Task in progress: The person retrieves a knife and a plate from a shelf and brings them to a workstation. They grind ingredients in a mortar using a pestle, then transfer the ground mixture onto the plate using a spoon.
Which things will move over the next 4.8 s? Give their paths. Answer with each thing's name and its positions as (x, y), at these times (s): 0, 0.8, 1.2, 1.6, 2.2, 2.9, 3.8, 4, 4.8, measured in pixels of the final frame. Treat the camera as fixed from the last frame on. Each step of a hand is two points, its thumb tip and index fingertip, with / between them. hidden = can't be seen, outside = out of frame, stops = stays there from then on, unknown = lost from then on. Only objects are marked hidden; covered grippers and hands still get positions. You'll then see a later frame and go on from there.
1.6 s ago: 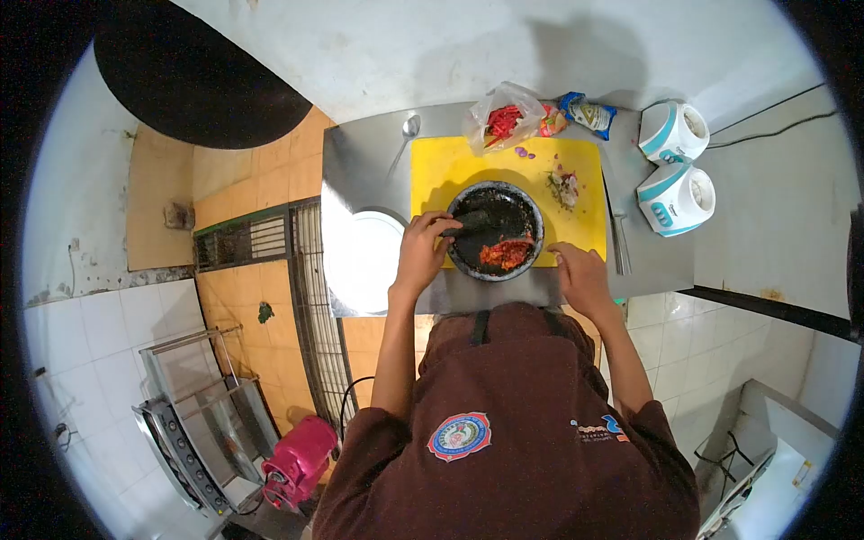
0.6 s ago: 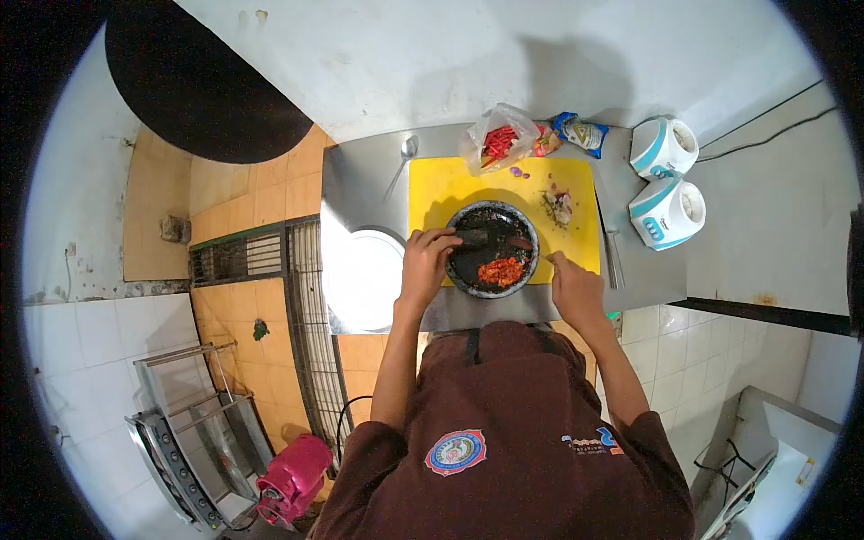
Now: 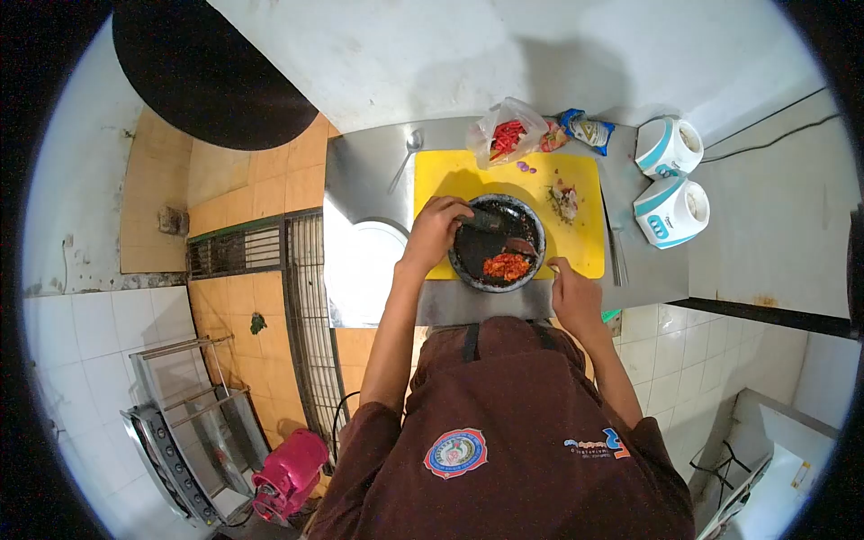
white round plate: (369, 271) (369, 271) (369, 271) (369, 271) (369, 271) (369, 271) (377, 268) (380, 267) (402, 284)
metal spoon: (531, 252) (512, 277) (524, 264) (542, 253) (540, 235) (508, 272) (494, 277) (493, 277) (486, 273)
ground red chili mixture: (506, 266) (506, 264) (503, 264) (504, 262) (509, 261) (484, 266) (473, 266) (473, 266) (468, 260)
left hand: (457, 224)/(469, 212) (453, 236)/(460, 217) (455, 230)/(457, 211) (441, 253)/(437, 236) (452, 268)/(435, 244) (453, 279)/(445, 239) (341, 274)/(331, 273) (336, 268)/(337, 265) (346, 273)/(356, 271)
right hand: (557, 277)/(554, 265) (542, 290)/(536, 278) (557, 268)/(545, 260) (563, 248)/(552, 246) (564, 251)/(564, 243) (524, 287)/(524, 282) (508, 290)/(509, 286) (507, 291)/(508, 287) (500, 283)/(499, 277)

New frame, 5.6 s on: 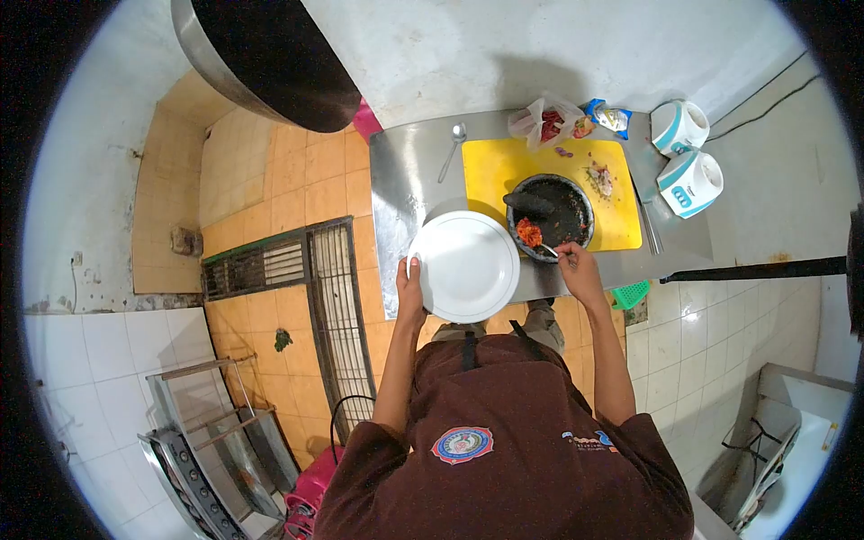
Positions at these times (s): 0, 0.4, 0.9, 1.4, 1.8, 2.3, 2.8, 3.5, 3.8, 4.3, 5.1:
white round plate: (463, 266) (463, 265) (464, 265) (462, 266) (461, 268) (438, 261) (431, 254) stops
metal spoon: (545, 246) (545, 246) (541, 246) (482, 268) (466, 263) (460, 253) (453, 252) (436, 256) (431, 253) (437, 263) (444, 259)
ground red chili mixture: (529, 232) (529, 233) (525, 231) (462, 260) (452, 265) (423, 254) (423, 254) (419, 252) (420, 255) stops
left hand: (413, 256)/(414, 255) (415, 256)/(420, 255) (415, 257)/(419, 255) (410, 260)/(412, 256) (407, 265)/(411, 261) (393, 267)/(394, 266) (390, 264)/(391, 264) (387, 282)/(378, 273) (391, 282)/(384, 269) (393, 287)/(382, 264) (395, 293)/(382, 268)
right hand: (561, 255)/(559, 252) (559, 255)/(557, 251) (555, 254)/(552, 252) (499, 282)/(495, 274) (497, 286)/(486, 274) (491, 275)/(483, 263) (478, 264)/(474, 257) (456, 255)/(459, 254) (452, 252)/(451, 249) (461, 263)/(458, 261) (466, 263)/(466, 262)

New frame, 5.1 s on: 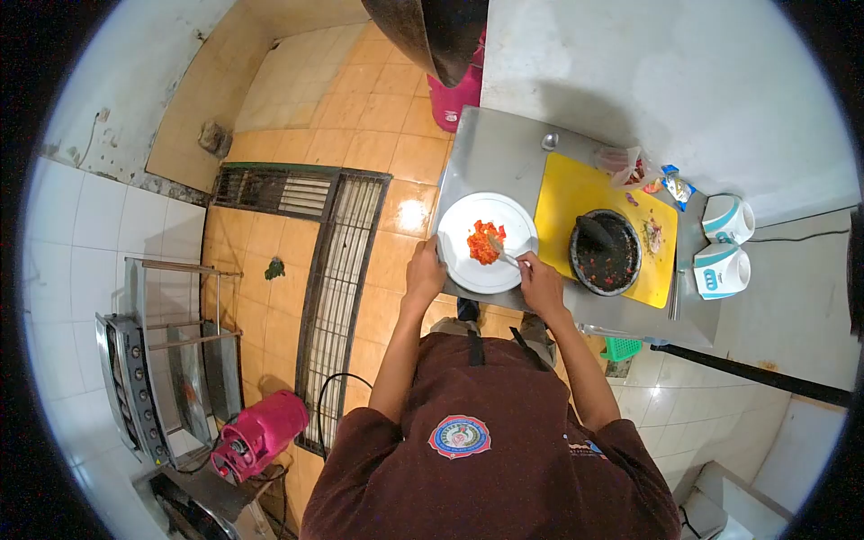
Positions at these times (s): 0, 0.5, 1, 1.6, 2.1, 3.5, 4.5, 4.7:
metal spoon: (504, 251) (504, 232) (492, 255) (499, 233) (498, 254) (505, 266) (511, 249) (515, 251)
right hand: (523, 263)/(523, 261) (521, 249)/(520, 247) (515, 269)/(514, 265) (516, 245)/(517, 243) (516, 272)/(515, 267) (525, 282)/(526, 277) (527, 266)/(529, 262) (534, 267)/(535, 265)

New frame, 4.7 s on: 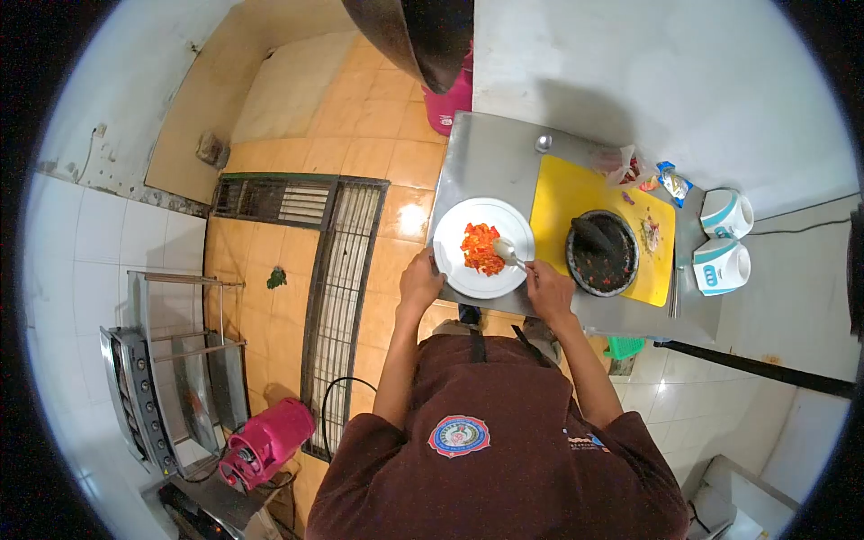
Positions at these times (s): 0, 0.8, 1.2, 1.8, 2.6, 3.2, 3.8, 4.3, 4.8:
dark stone pestle: (590, 234) (590, 234) (590, 234) (587, 237) (556, 230) (544, 244) (536, 244) (540, 243) (547, 245)
metal spoon: (512, 255) (509, 272) (606, 278) (638, 254) (616, 236) (605, 236) (613, 264) (610, 270) (611, 281)
left hand: (441, 275)/(434, 252) (456, 253)/(422, 226) (573, 232)/(581, 218) (577, 239)/(578, 225) (551, 238)/(544, 233) (534, 258)/(532, 252) (526, 259)/(524, 253) (529, 255)/(527, 249) (535, 254)/(532, 248)
right hand: (531, 271)/(532, 269) (519, 276)/(514, 274) (623, 295)/(617, 293) (655, 264)/(657, 263) (636, 250)/(632, 246) (629, 240)/(624, 236) (634, 269)/(631, 264) (634, 290)/(632, 283) (632, 297)/(629, 290)

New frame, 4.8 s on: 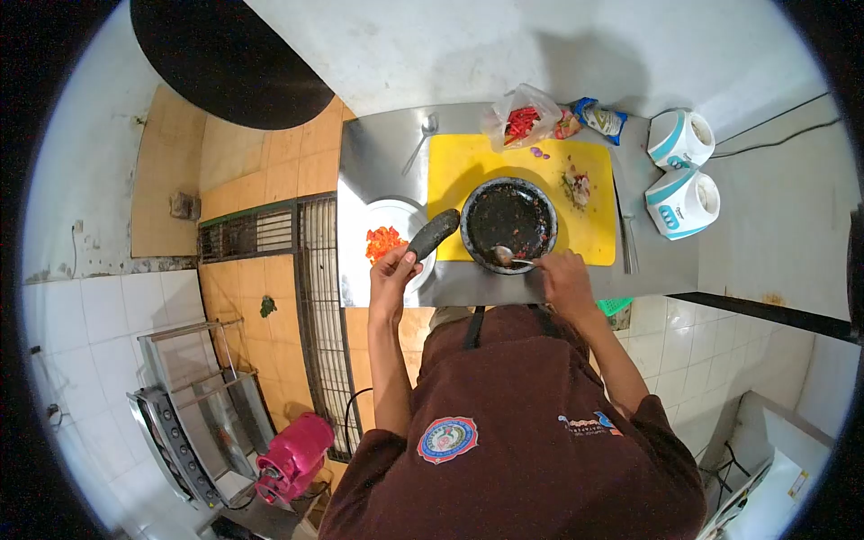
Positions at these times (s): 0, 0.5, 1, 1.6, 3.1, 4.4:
metal spoon: (513, 258) (521, 255) (523, 239) (532, 244) (542, 231) (543, 221)
right hand: (544, 271)/(539, 263) (558, 265)/(552, 259) (562, 251)/(551, 243) (551, 257)/(544, 247) (559, 226)/(556, 222) (579, 239)/(564, 223)

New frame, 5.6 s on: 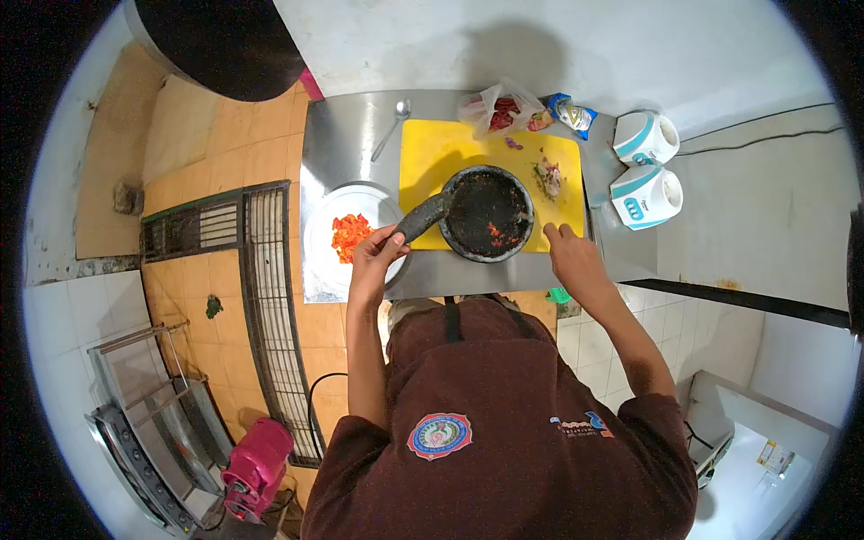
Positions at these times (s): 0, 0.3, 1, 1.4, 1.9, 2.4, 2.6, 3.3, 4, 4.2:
dark stone pestle: (421, 219) (424, 217) (416, 215) (414, 218) (421, 226) (436, 231) (438, 235) (424, 229) (394, 224) (376, 224)
metal spoon: (531, 223) (527, 230) (523, 222) (516, 220) (518, 226) (514, 227) (517, 225) (518, 244) (483, 250) (478, 244)
left hand: (399, 235)/(403, 228) (400, 232)/(404, 224) (393, 233)/(396, 226) (394, 238)/(395, 229) (401, 244)/(401, 236) (421, 253)/(418, 246) (426, 259)/(422, 251) (408, 249)/(408, 240) (373, 243)/(376, 234) (356, 244)/(359, 235)
right hand: (558, 249)/(551, 231) (553, 258)/(548, 243) (542, 244)/(541, 235) (546, 233)/(538, 226) (547, 224)/(536, 219) (545, 223)/(532, 220) (549, 219)/(536, 216) (547, 255)/(539, 245) (507, 261)/(495, 264) (502, 259)/(488, 259)

